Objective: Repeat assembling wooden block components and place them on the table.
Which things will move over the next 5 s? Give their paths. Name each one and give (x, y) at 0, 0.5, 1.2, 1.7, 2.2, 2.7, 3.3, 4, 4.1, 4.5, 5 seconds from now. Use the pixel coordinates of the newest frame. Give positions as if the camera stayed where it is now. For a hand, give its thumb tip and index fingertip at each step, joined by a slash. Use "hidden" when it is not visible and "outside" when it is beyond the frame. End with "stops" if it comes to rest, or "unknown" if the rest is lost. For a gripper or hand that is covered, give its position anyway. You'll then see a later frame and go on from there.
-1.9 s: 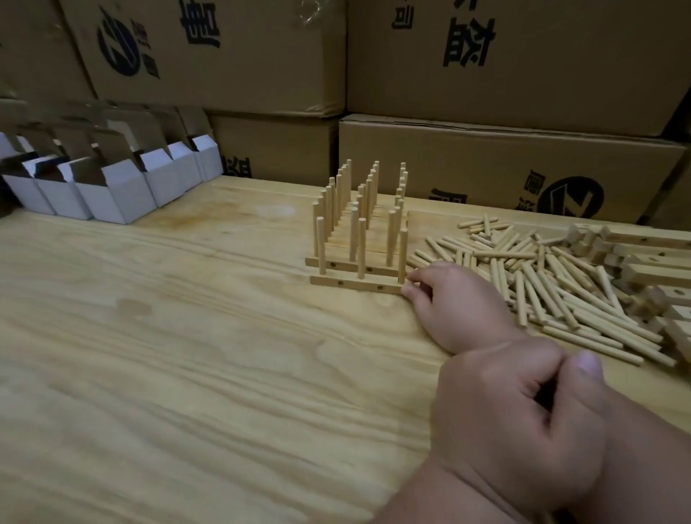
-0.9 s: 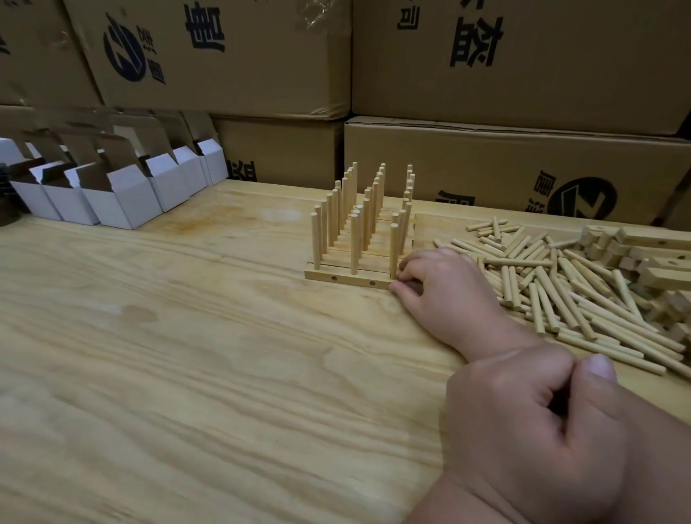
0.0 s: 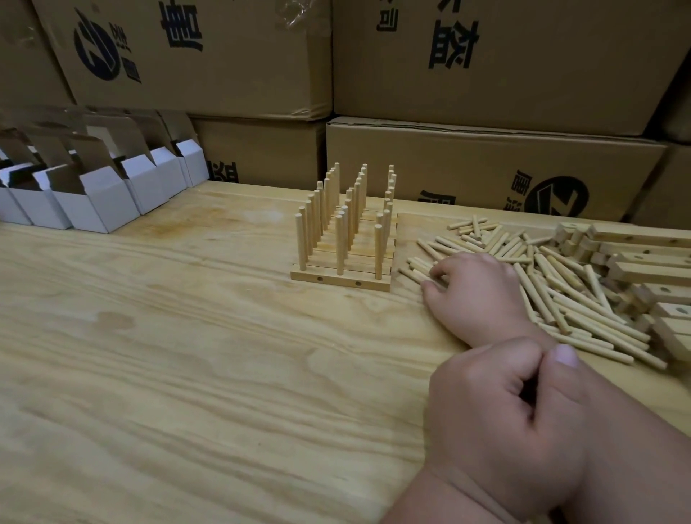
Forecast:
wooden bar with drilled holes: hidden outside outside (546, 373) (510, 356) (498, 324) (470, 329) (464, 357) (467, 359) (470, 360) (467, 370)
wooden dowel: hidden hidden hidden hidden hidden hidden hidden (573, 355) (574, 363) (590, 374) (594, 373)
wooden dowel: (588, 347) (588, 347) (588, 347) (588, 347) (588, 347) (588, 347) (588, 347) (574, 375) (576, 372) (584, 376) (596, 386)

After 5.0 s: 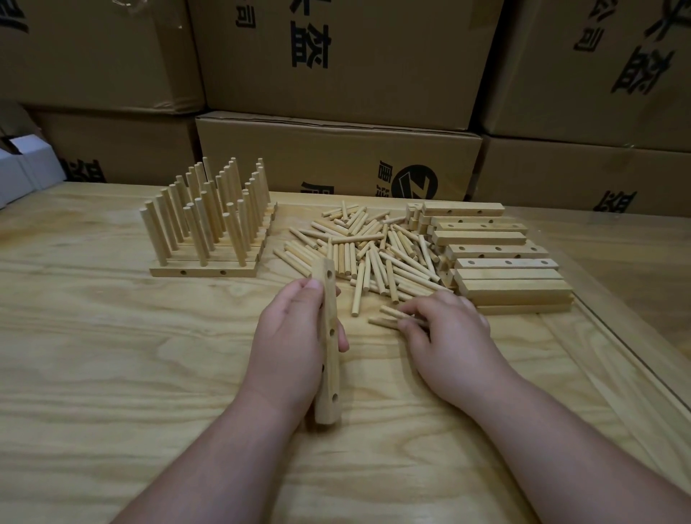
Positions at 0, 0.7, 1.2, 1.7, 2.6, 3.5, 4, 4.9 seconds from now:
wooden bar with drilled holes: (327, 337) (335, 355) (333, 372) (335, 391) (343, 352) (316, 320) (321, 325) (324, 331)
wooden dowel: (409, 319) (393, 314) (389, 325) (392, 329) (406, 309) (334, 239) (355, 251) (374, 270)
wooden dowel: (397, 326) (397, 326) (397, 326) (397, 326) (397, 326) (399, 328) (365, 321) (370, 329)
left hand: (313, 278)/(339, 297) (334, 282)/(356, 288) (332, 276)/(367, 306) (334, 288)/(363, 327) (343, 286)/(364, 329) (283, 270)/(331, 297) (291, 266)/(338, 293) (301, 273)/(333, 309)
right hand: (400, 316)/(392, 304) (380, 315)/(374, 299) (377, 323)/(370, 313) (373, 328)/(363, 327) (379, 310)/(383, 321) (406, 325)/(406, 324) (378, 327)/(372, 322) (369, 327)/(366, 329)

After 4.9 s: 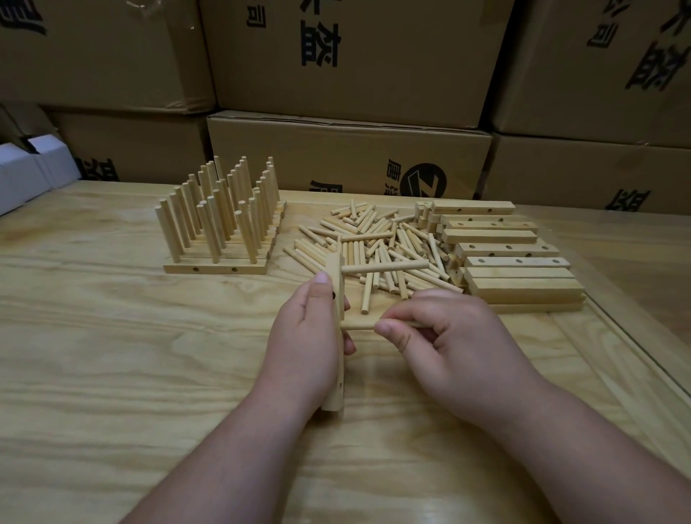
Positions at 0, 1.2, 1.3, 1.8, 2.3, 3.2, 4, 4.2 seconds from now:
wooden bar with drilled holes: (335, 327) (308, 312) (308, 312) (300, 309) (304, 299) (318, 304) (313, 286) (324, 287)
wooden dowel: (384, 267) (328, 235) (328, 236) (319, 235) (315, 225) (364, 247) (307, 215) (302, 215)
wooden dowel: (381, 325) (352, 282) (352, 281) (346, 280) (338, 270) (371, 300) (345, 248) (349, 243)
wooden dowel: (368, 290) (367, 296) (364, 308) (403, 330) (388, 331) (368, 358) (383, 285) (392, 273)
left hand: (312, 269)/(344, 305) (268, 265)/(315, 286) (269, 264)/(316, 286) (276, 269)/(313, 283) (273, 263)/(317, 257) (298, 264)/(334, 269) (290, 267)/(309, 254) (298, 270)/(313, 261)
right hand: (380, 323)/(377, 325) (366, 337)/(355, 310) (365, 338)/(355, 312) (380, 335)/(388, 318) (377, 331)/(376, 328) (350, 367)/(350, 360) (391, 302)/(421, 258) (372, 323)/(377, 307)

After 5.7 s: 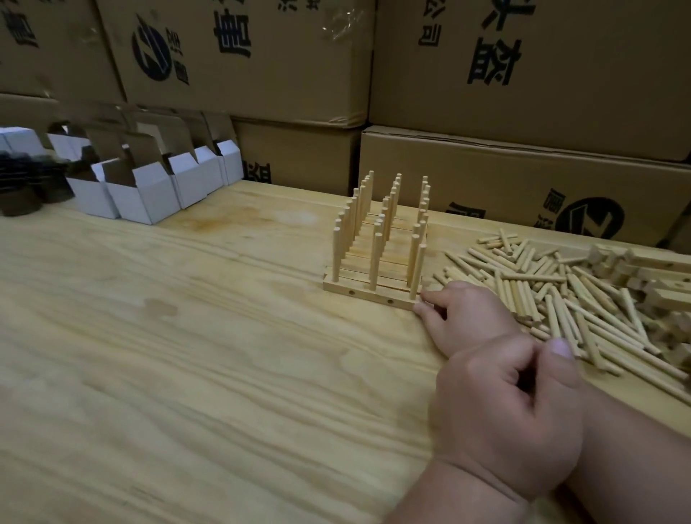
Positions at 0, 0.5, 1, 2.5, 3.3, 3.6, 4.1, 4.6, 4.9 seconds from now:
wooden bar with drilled holes: outside outside outside outside (595, 378) (571, 393) (574, 395) (573, 392) (571, 404)
wooden dowel: hidden hidden hidden hidden (614, 348) (614, 348) (616, 351) (644, 373) (632, 362)
right hand: (418, 304)/(426, 316) (415, 301)/(426, 306) (581, 430)/(569, 421) outside (647, 368)/(643, 335) (596, 405)/(583, 374) (595, 403)/(600, 357) (649, 385)/(646, 386) (650, 371)/(665, 371)

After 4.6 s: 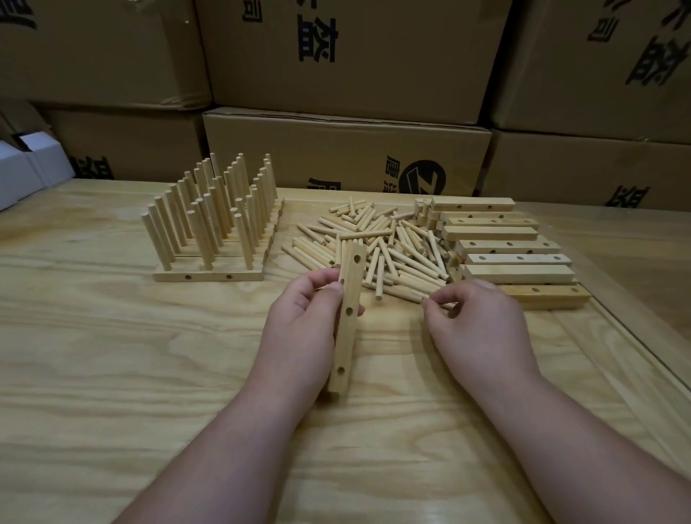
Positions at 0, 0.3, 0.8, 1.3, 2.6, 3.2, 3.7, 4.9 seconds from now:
wooden bar with drilled holes: (347, 317) (336, 326) (340, 342) (339, 347) (329, 306) stops
wooden dowel: (421, 292) (400, 284) (380, 284) (391, 288) (379, 245) (378, 245) (370, 243) (380, 257)
wooden dowel: (391, 292) (391, 292) hidden hidden (400, 302) (377, 297) (371, 301) (372, 309)
left hand: (336, 281)/(352, 276) (324, 294)/(332, 254) (326, 277)/(357, 294) (340, 277)/(346, 272) (317, 277)/(332, 277) (316, 276)/(331, 274) (310, 274)/(324, 271) (317, 272)/(330, 269)
right hand: (429, 300)/(428, 302) (417, 288)/(423, 285) (413, 293)/(402, 279) (414, 288)/(402, 278) (400, 315)/(394, 287) (402, 301)/(396, 300) (397, 312)/(391, 304) (397, 308)/(384, 303)

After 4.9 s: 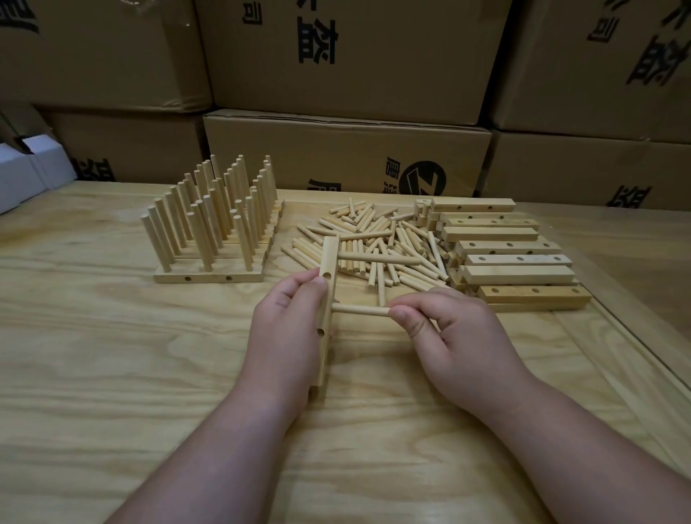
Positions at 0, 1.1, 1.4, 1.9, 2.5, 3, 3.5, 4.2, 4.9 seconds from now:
wooden bar with drilled holes: (324, 309) (315, 302) (311, 298) (318, 299) (310, 298) (311, 299) (306, 299) (315, 300) (314, 299)
wooden dowel: (379, 258) (356, 240) (348, 234) (361, 242) (350, 237) (354, 243) (348, 243) (367, 241) (363, 236)
wooden dowel: (370, 310) (364, 289) (357, 283) (369, 290) (359, 285) (361, 293) (354, 291) (368, 299) (368, 294)
wooden dowel: (423, 287) (430, 318) (390, 322) (371, 351) (369, 341) (366, 347) (362, 352) (366, 357) (369, 355)
left hand: (315, 274)/(329, 270) (296, 272)/(310, 270) (291, 268)/(306, 267) (302, 269)/(314, 264) (290, 268)/(301, 262) (293, 269)/(307, 262) (288, 268)/(302, 263) (295, 267)/(340, 277) (293, 268)/(337, 280)
right hand: (395, 309)/(383, 304) (433, 313)/(428, 300) (383, 324)/(382, 321) (366, 360)/(352, 351) (373, 349)/(361, 342) (361, 351)/(356, 346) (355, 353)/(351, 358) (350, 362)/(354, 370) (351, 360)/(355, 360)

